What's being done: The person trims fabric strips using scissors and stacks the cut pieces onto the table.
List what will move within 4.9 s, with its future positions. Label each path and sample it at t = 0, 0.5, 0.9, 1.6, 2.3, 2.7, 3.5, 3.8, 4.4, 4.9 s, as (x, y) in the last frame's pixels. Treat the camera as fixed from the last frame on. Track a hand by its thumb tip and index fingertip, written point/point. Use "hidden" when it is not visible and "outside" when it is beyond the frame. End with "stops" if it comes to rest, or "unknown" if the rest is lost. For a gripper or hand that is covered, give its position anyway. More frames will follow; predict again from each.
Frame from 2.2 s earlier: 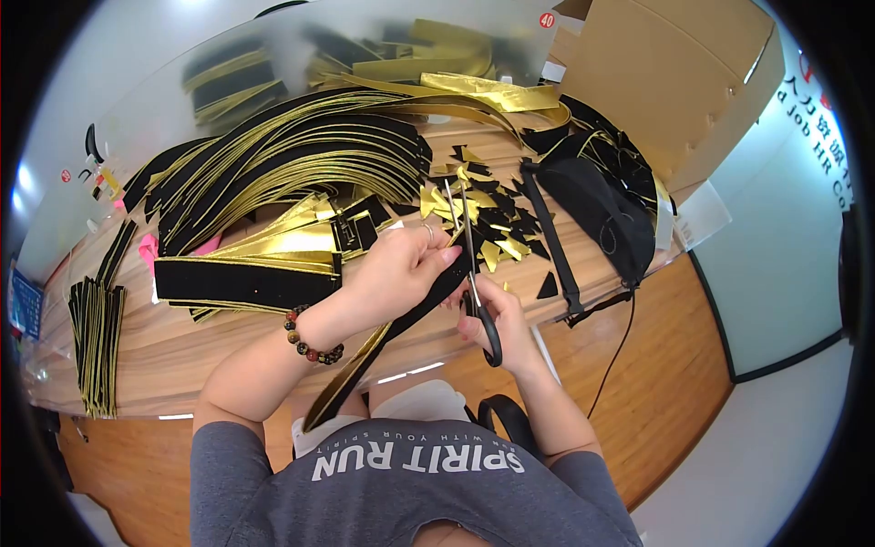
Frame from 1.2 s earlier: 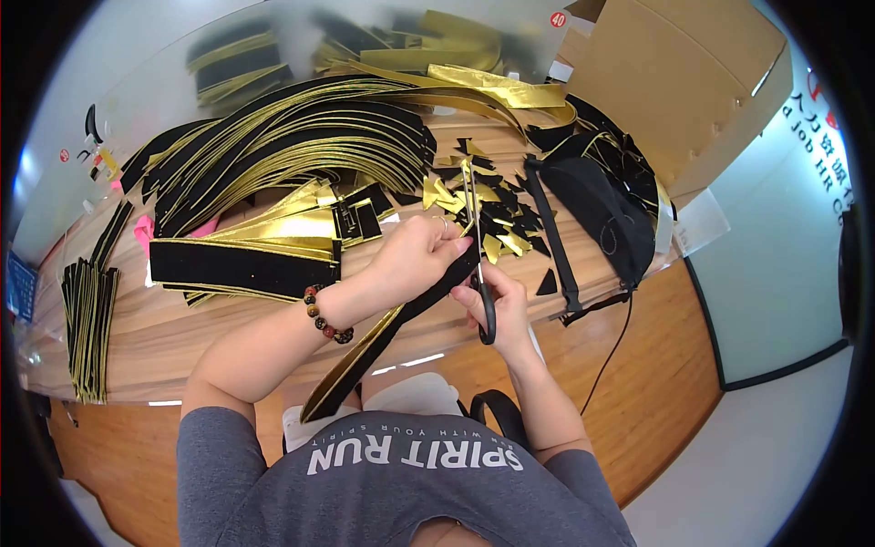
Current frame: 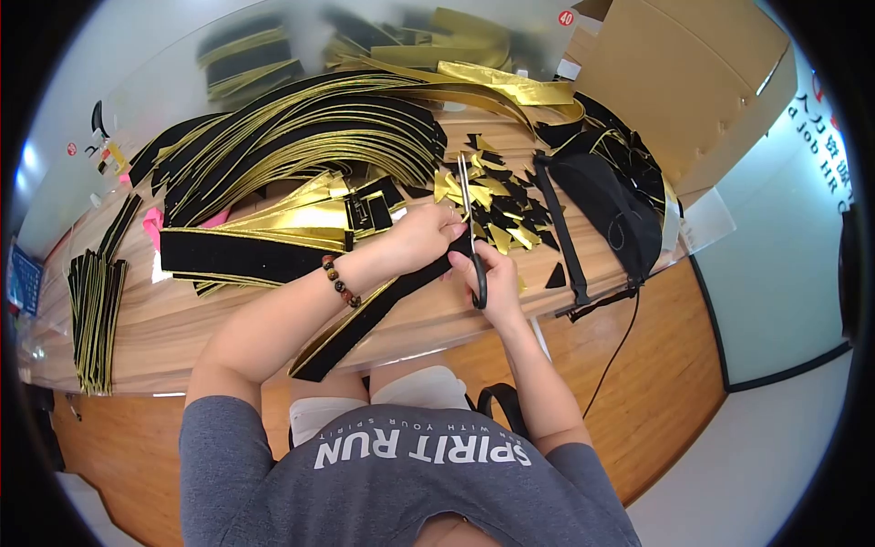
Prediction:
black-handled scissors: (470, 230) (513, 230) (496, 239) (496, 233) (411, 268) (495, 243) (547, 219) (569, 222) (481, 215) (481, 212)
black and gold fabric strip: (380, 304) (262, 306) (61, 295) hidden hidden hidden hidden hidden hidden hidden
black and gold fabric strip: (252, 256) (252, 256) (252, 256) (290, 248) (285, 244) (355, 260) (432, 279) (441, 270) (445, 312) (444, 320)
left hand: (463, 233)/(459, 248) (259, 227)/(286, 203) (42, 350)/(43, 331) (164, 250)/(152, 242) (114, 275)/(115, 269) (219, 319)/(217, 312) (375, 250)/(369, 269) (369, 251)/(371, 240) (384, 302)/(377, 307) (397, 332)/(409, 306)
right hand: (448, 263)/(456, 263) (508, 232)/(481, 234) (504, 234)/(474, 234) (486, 239)/(471, 236) (366, 306)/(381, 275) (437, 264)/(456, 221) (434, 265)/(479, 200) (457, 250)/(503, 200) (421, 315)/(425, 236) (434, 312)/(436, 231)

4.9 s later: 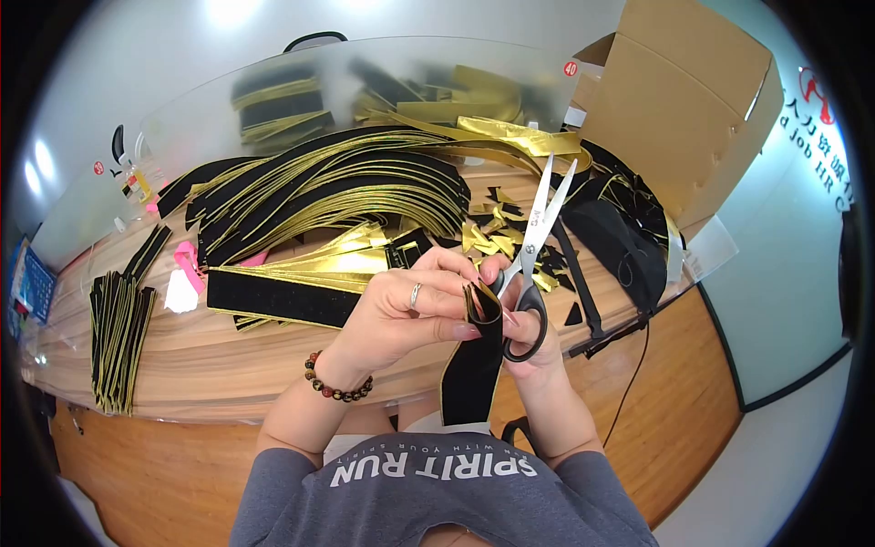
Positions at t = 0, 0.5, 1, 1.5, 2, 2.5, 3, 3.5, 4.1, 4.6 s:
black-handled scissors: (528, 260) (630, 246) (640, 239) (583, 252) (523, 297) (525, 294) (524, 294) (526, 294) (519, 287) (515, 281)
black and gold fabric strip: (473, 358) (484, 294) (477, 320) (449, 320) (437, 330) (435, 336) (426, 344) (433, 347) (427, 345) (421, 339)
left hand: (472, 350)/(480, 331) (495, 294)/(500, 276) (526, 300)/(527, 259) (502, 268)/(506, 263) (507, 274)/(511, 278) (509, 269)/(510, 273) (512, 270)/(506, 287) (515, 275)/(509, 290) (513, 279)/(510, 297) (508, 274)/(502, 291)
right hand: (496, 335)/(492, 275) (545, 297)/(574, 237) (550, 283)/(579, 228) (549, 286)/(545, 251) (499, 349)/(500, 305) (501, 340)/(509, 313) (500, 336)/(507, 323) (501, 329)/(510, 319) (498, 317)/(504, 309) (496, 301)/(497, 301)

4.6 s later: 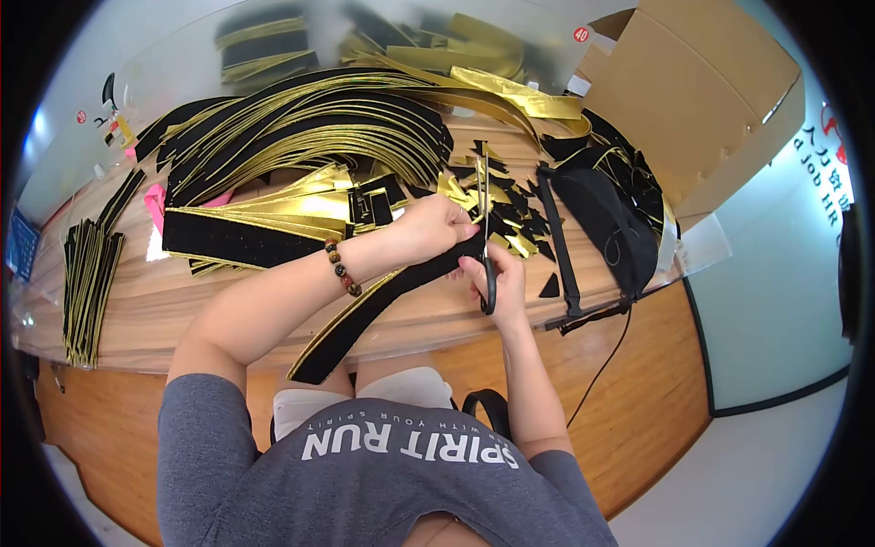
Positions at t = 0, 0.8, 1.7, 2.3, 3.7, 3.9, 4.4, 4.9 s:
black-handled scissors: (485, 239) (471, 235) (483, 233) (485, 237) (481, 231) (473, 232) (453, 225) (506, 215)
black and gold fabric strip: (383, 294) (358, 290) (52, 248) (64, 286) hidden hidden hidden hidden
black and gold fabric strip: (249, 241) (249, 241) (249, 241) (249, 241) (260, 246) (253, 245) (348, 247) (405, 264)
left hand: (477, 231)/(469, 249) (461, 230)/(451, 248) (28, 318)/(30, 294) (60, 315)/(62, 311) (165, 226)/(151, 219) (146, 227)/(140, 220) (203, 297)/(207, 283) (362, 208)/(369, 208)
right hand: (460, 260)/(463, 261) (444, 264)/(453, 258) (489, 232)/(460, 235) (484, 237)/(463, 236) (463, 238)/(458, 232) (439, 249)/(446, 236) (391, 240)/(406, 214) (416, 262)/(451, 212)

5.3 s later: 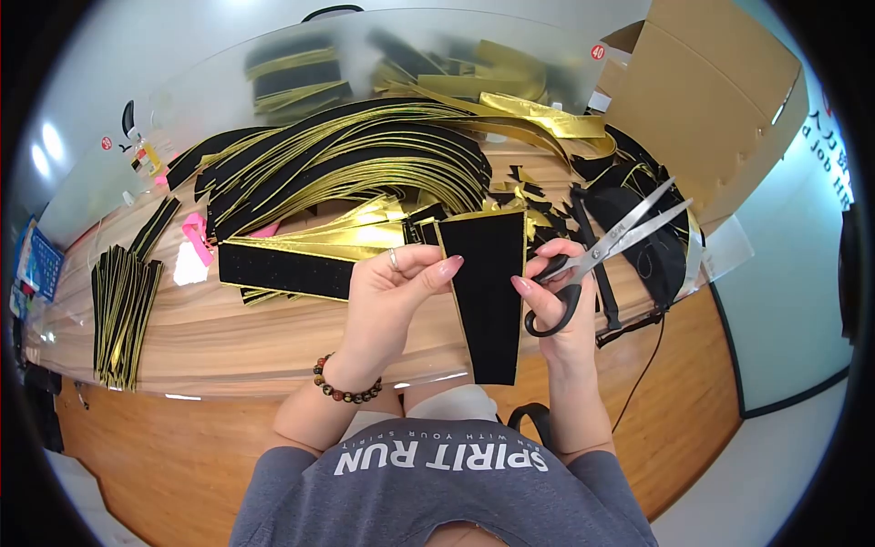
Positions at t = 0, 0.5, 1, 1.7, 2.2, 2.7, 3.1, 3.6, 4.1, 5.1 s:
black-handled scissors: (588, 261) (537, 273) (631, 247) (678, 257) (667, 260) (545, 292) (537, 281) (535, 279) stops
black and gold fabric strip: (488, 290) (486, 349) (481, 308) (502, 306) (500, 317) (476, 299) (473, 303) (459, 326) (448, 333) (440, 336)
left hand: (448, 264)/(451, 257) (477, 341)/(464, 336) (487, 293)/(490, 274) (547, 320)/(553, 281) (547, 298)/(561, 287) (513, 260)/(524, 266) (509, 259)/(515, 263) (513, 253)/(520, 258) (513, 245)/(514, 265) (517, 256)/(511, 270)
right hand: (516, 286)/(544, 250) (506, 349)/(483, 280) (556, 288)/(580, 233) (581, 291)/(618, 233) (584, 288)/(613, 235) (514, 346)/(517, 295) (511, 346)/(512, 288) (505, 339)/(516, 293) (506, 328)/(514, 306) (513, 302)/(513, 294)

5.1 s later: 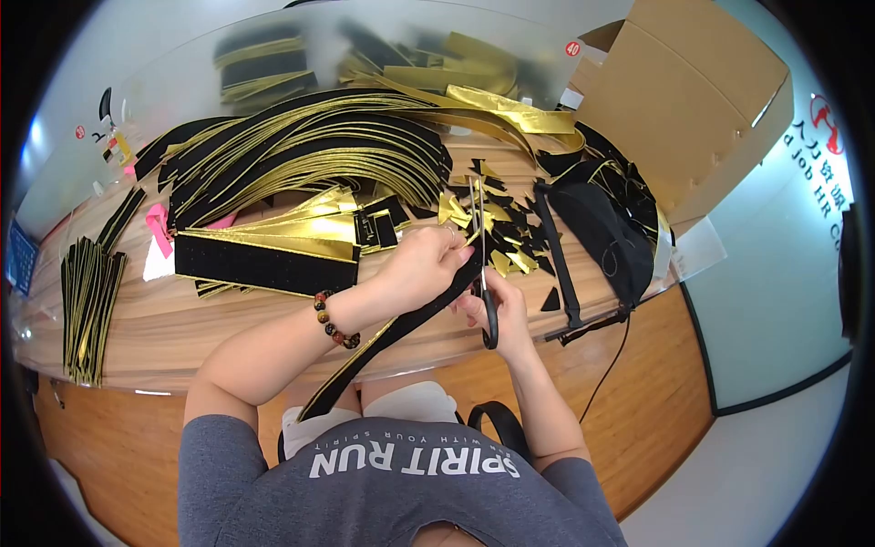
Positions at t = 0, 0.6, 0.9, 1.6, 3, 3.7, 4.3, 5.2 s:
black-handled scissors: (484, 268) (481, 265) (478, 261) (508, 240) (505, 246) (403, 266) (455, 229) (488, 211)
black and gold fabric strip: (394, 331) (380, 327) (372, 320) (366, 304) hidden hidden hidden hidden
black and gold fabric strip: (265, 267) (265, 267) (265, 267) (265, 267) (265, 267) (292, 234) (391, 267) (402, 257)
left hand: (465, 250)/(459, 264) (470, 252)/(463, 270) (467, 255)/(459, 270) (449, 234)/(444, 251) (135, 258)/(129, 246) (169, 263)/(163, 240) (343, 233)/(347, 218) (338, 208)/(340, 198)
right hand: (459, 297)/(463, 290) (459, 284)/(459, 282) (462, 282)/(457, 279) (531, 238)/(480, 239) (507, 248)/(483, 246) (375, 277)/(382, 256) (377, 261)/(404, 218) (402, 241)/(440, 196)

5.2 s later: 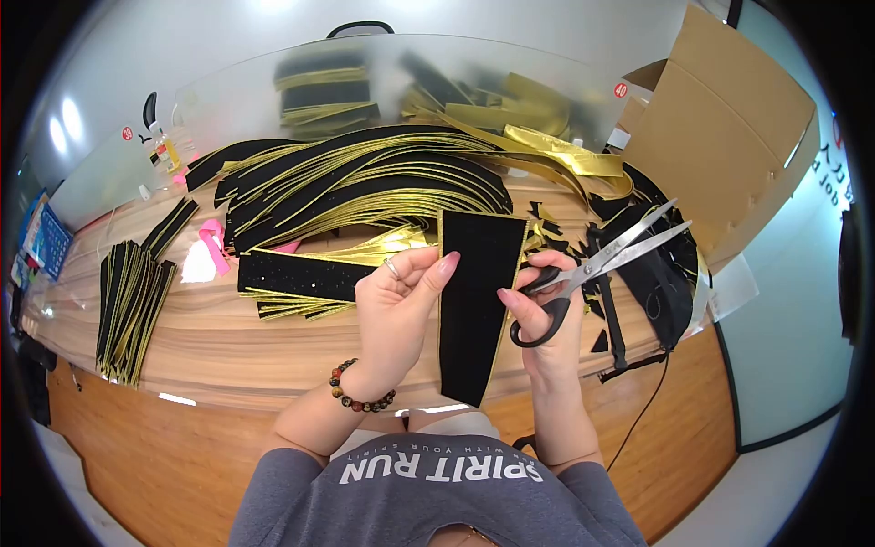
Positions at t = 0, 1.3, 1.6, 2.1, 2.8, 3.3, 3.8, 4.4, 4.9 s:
black-handled scissors: (577, 276) (583, 284) (549, 271) (560, 301) (580, 307) (574, 303) (567, 288) (652, 265) (680, 291)
black and gold fabric strip: (476, 301) (504, 361) (496, 363) (418, 227) (423, 254) (407, 246) (414, 251) (496, 318) (514, 300)
left hand: (447, 264)/(447, 254) (469, 360)/(483, 339) (482, 371)/(500, 349) (318, 161)/(320, 164) (279, 204)/(290, 173) (277, 210)/(283, 185) (289, 214)/(299, 188) (522, 324)/(527, 300) (551, 327)/(538, 282)
right hand: (502, 298)/(535, 258) (529, 368)/(534, 295) (520, 344)/(500, 279) (544, 336)/(532, 301) (546, 331)/(551, 288) (525, 322)/(539, 295) (538, 301)/(539, 277) (562, 317)/(590, 255) (593, 311)/(625, 267)

